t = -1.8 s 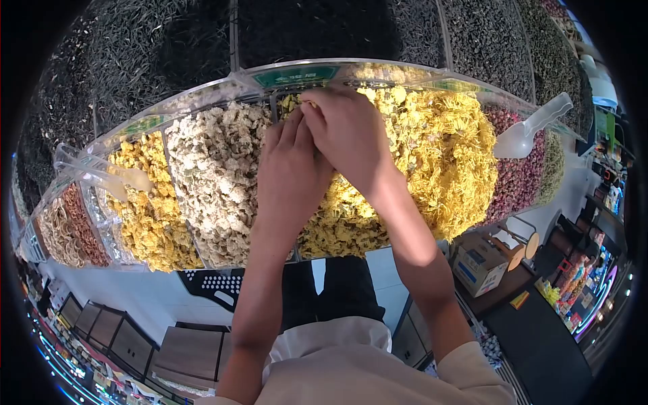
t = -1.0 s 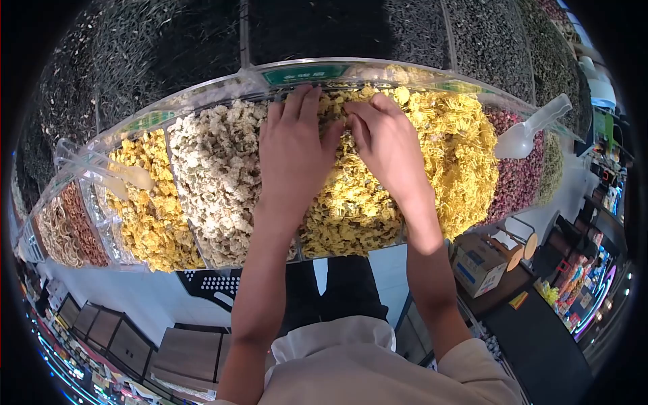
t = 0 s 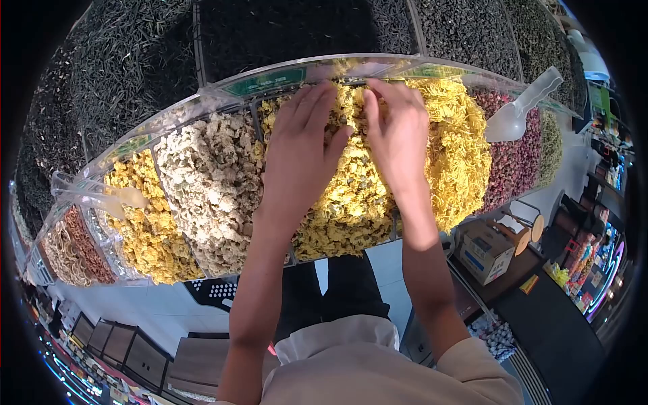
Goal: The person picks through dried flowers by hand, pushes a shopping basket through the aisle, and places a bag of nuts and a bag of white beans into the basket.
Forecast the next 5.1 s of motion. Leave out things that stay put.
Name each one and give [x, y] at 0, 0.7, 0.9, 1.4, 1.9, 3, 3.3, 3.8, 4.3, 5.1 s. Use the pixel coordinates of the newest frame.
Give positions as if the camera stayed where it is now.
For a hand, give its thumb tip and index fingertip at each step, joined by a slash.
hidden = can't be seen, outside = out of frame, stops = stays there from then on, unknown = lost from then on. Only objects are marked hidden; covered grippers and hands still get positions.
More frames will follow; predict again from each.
left hand: [345, 127]/[332, 91] [317, 145]/[301, 111] [325, 150]/[308, 117] [300, 164]/[279, 129] [331, 167]/[309, 130] [380, 229]/[389, 204] [386, 215]/[392, 185] [385, 195]/[384, 162] [358, 202]/[353, 173] [384, 198]/[384, 171]
right hand: [372, 96]/[374, 86] [410, 128]/[402, 108] [395, 129]/[381, 107] [383, 163]/[392, 133] [346, 156]/[358, 120] [429, 150]/[430, 144] [436, 145]/[437, 139] [434, 151]/[434, 132] [456, 147]/[460, 144] [428, 167]/[430, 162]

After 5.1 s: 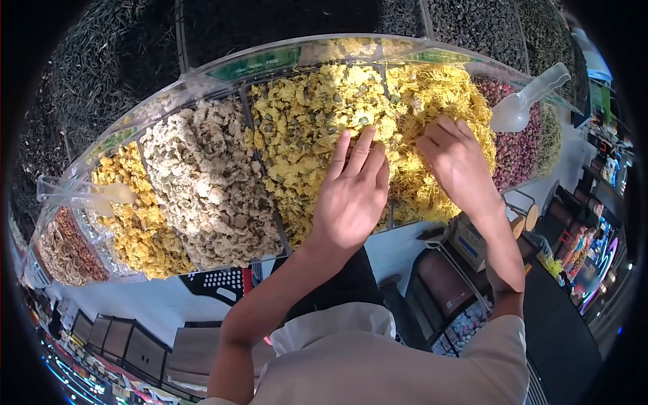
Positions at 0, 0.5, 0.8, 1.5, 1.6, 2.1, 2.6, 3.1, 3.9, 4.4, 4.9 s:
left hand: [382, 187]/[382, 159] [387, 182]/[393, 154] [386, 182]/[390, 156] [379, 196]/[387, 173] [377, 200]/[383, 177] [384, 202]/[390, 181] [383, 205]/[389, 186] [382, 203]/[390, 186] [379, 247]/[389, 235] [376, 265]/[381, 251] [372, 256]/[376, 239]
right hand: [428, 155]/[431, 151] [424, 155]/[419, 141] [409, 144]/[403, 133] [390, 113]/[386, 97] [405, 111]/[401, 93] [407, 115]/[408, 112] [387, 120]/[387, 110] [384, 114]/[386, 114] [405, 126]/[395, 106] [398, 148]/[391, 118] [397, 139]/[388, 123]

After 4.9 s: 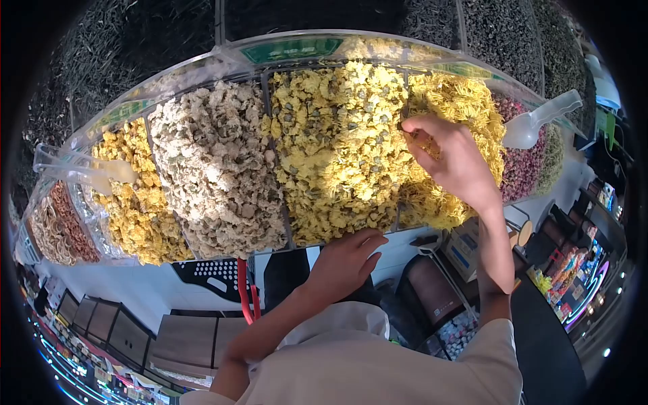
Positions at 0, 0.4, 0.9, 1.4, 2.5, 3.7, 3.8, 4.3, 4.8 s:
left hand: [377, 257]/[382, 240] [381, 271]/[390, 255] [376, 270]/[384, 256] [373, 266]/[378, 252] [406, 169]/[408, 150] [403, 161]/[400, 152] [408, 170]/[408, 160] [344, 232]/[347, 217] [321, 234]/[298, 200]
right hand: [416, 143]/[409, 127] [405, 124]/[407, 122] [423, 138]/[419, 131] [416, 156]/[417, 148] [442, 167]/[443, 160] [417, 166]/[413, 155] [418, 164]/[414, 155] [413, 143]/[412, 135] [274, 133]/[271, 125]

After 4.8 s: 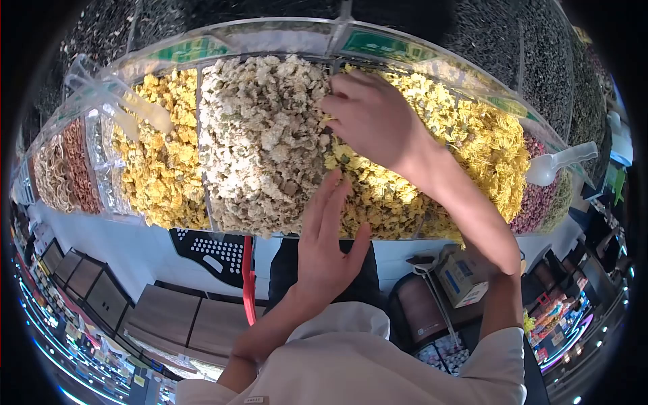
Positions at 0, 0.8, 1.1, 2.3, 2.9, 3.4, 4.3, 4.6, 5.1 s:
black shopping basket with red handle: [215, 253] [215, 253] [215, 253] [215, 253] [215, 253] [215, 253] [215, 253] [208, 262] [197, 263]
left hand: [364, 225]/[353, 187] [379, 210]/[349, 158] [379, 215]/[347, 157] [430, 123]/[419, 87] [352, 186]/[350, 140] [341, 262]/[339, 245] [292, 311]/[286, 301] [261, 313]/[241, 310] [246, 311]/[246, 308]
right hand: [337, 119]/[337, 111] [355, 146]/[348, 127] [363, 154]/[365, 143] [462, 115]/[460, 99] [495, 165]/[490, 145] [413, 256]/[416, 250] [421, 259]/[425, 252] [399, 301]/[397, 298] [244, 325]/[233, 316]

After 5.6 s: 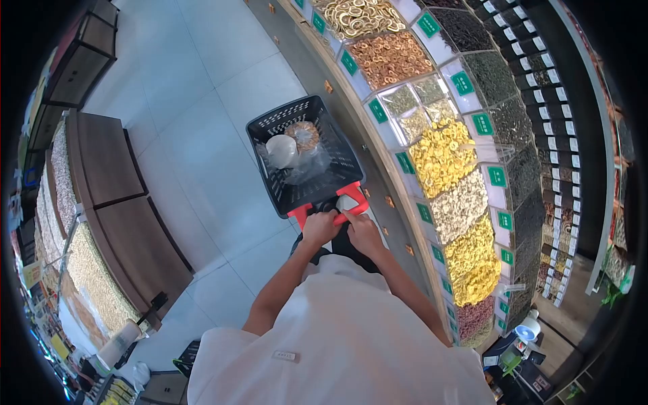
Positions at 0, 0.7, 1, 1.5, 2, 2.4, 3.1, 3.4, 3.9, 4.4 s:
black shopping basket with red handle: [305, 158] [285, 111] [266, 89] [234, 56] [214, 26] [204, 9] outside outside outside outside
left hand: [341, 222]/[335, 218] [316, 159]/[310, 156] [296, 119]/[290, 120] [253, 61]/[248, 65] [212, 23]/[208, 26] [199, 4]/[195, 8] outside outside outside outside
right hand: [351, 226]/[346, 209] [314, 125]/[318, 129] [293, 91]/[299, 96] [249, 37]/[256, 41] [214, 9]/[219, 13] outside outside outside outside unknown

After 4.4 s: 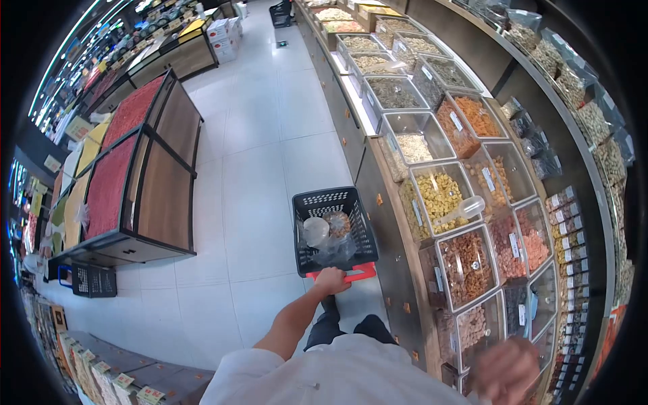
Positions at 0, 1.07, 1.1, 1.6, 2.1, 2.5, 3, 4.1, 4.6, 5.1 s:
black shopping basket with red handle: [333, 231] [328, 191] [328, 191] [329, 191] [329, 191] [331, 190] [331, 191] [326, 188] [325, 188] [321, 197]
clear plastic bin lid: [509, 172] [509, 172] [509, 172] [505, 177] [504, 178] [528, 182] [541, 265] [536, 263] [539, 271] [544, 260]
left hand: [350, 285]/[341, 283] [341, 225]/[334, 224] [341, 224]/[334, 223] [340, 223]/[336, 221] [340, 223]/[334, 222] [342, 221]/[337, 219] [342, 221]/[337, 220] [340, 223]/[334, 220] [340, 222]/[334, 222] [326, 198]/[320, 193]
right hand: [479, 399]/[489, 394] [524, 194]/[521, 186] [513, 168]/[512, 163] [514, 165]/[518, 168] [516, 167]/[517, 165] [542, 170]/[542, 167] [553, 248]/[552, 245] [535, 270]/[536, 266] [532, 275]/[530, 273] [536, 273]/[533, 270]

